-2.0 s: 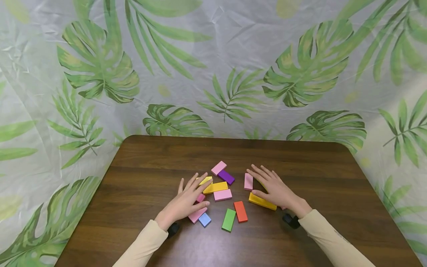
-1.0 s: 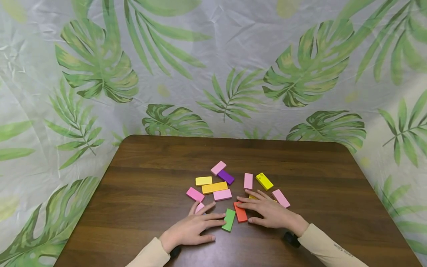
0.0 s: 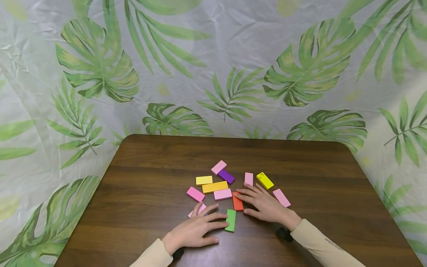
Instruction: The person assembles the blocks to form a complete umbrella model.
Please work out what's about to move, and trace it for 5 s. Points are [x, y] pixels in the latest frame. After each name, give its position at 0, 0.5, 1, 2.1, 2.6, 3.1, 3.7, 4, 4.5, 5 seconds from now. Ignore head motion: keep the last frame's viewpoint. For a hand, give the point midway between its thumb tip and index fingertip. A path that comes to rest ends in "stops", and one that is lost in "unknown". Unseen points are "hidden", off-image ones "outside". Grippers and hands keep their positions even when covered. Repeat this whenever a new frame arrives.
purple block: [226, 177] [226, 177] [226, 177] [227, 177] [229, 179] [231, 181] stops
left hand: [227, 231] [231, 229] [232, 226] [231, 215] unknown
right hand: [241, 201] [239, 199] [238, 196] [238, 186] [240, 190] [239, 193] stops

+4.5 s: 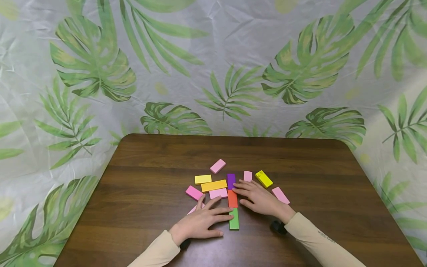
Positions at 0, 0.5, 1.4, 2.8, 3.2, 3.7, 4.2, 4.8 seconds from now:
light pink block: [248, 176] [248, 176] [248, 176] [250, 178] [260, 177] stops
bright yellow block: [264, 179] [264, 179] [264, 179] [262, 175] [273, 174] [278, 177] stops

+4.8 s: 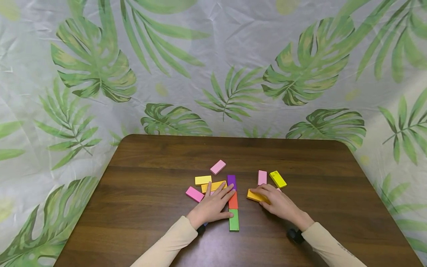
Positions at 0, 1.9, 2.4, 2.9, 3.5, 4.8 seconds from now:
long orange block: [258, 197] [244, 172] stops
right hand: [257, 196] [243, 171] [240, 170] [240, 170] [242, 172] [244, 172]

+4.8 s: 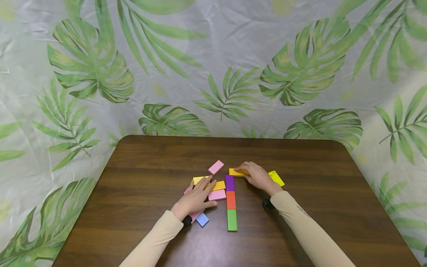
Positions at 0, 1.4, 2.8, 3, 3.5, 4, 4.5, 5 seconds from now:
long orange block: [217, 186] [217, 186] [214, 187] [214, 187] [215, 184] [215, 177] [217, 172] [219, 173]
light pink block: [216, 168] [205, 161] [196, 161] stops
pale yellow block: [199, 180] hidden [186, 183] stops
left hand: [219, 191] [211, 176] [216, 187] [216, 186] [216, 183] [216, 176] [218, 170] [220, 170]

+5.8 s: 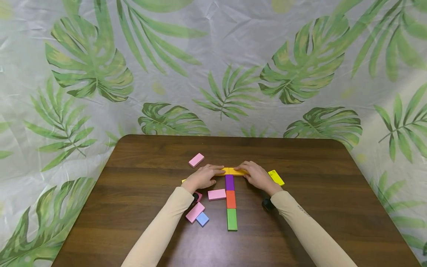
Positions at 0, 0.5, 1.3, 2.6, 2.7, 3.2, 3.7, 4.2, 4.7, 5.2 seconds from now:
light pink block: hidden hidden hidden [260, 178] [260, 178] [260, 178] [260, 171] [258, 165] stops
left hand: [223, 175] [224, 176] [234, 183] unknown
right hand: [242, 171] [241, 171] [243, 171] [262, 175] [261, 176] [261, 177] [261, 170] [260, 164] stops

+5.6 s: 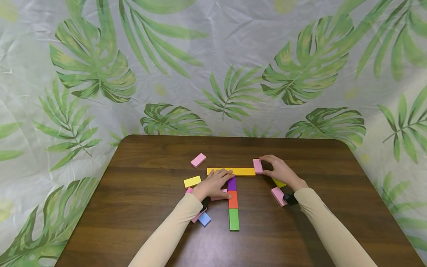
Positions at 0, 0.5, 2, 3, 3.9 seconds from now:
bright yellow block: [280, 183] [280, 183] [275, 172] [264, 158] [256, 152]
right hand: [263, 164] [273, 170] [275, 169] [264, 155] [257, 151]

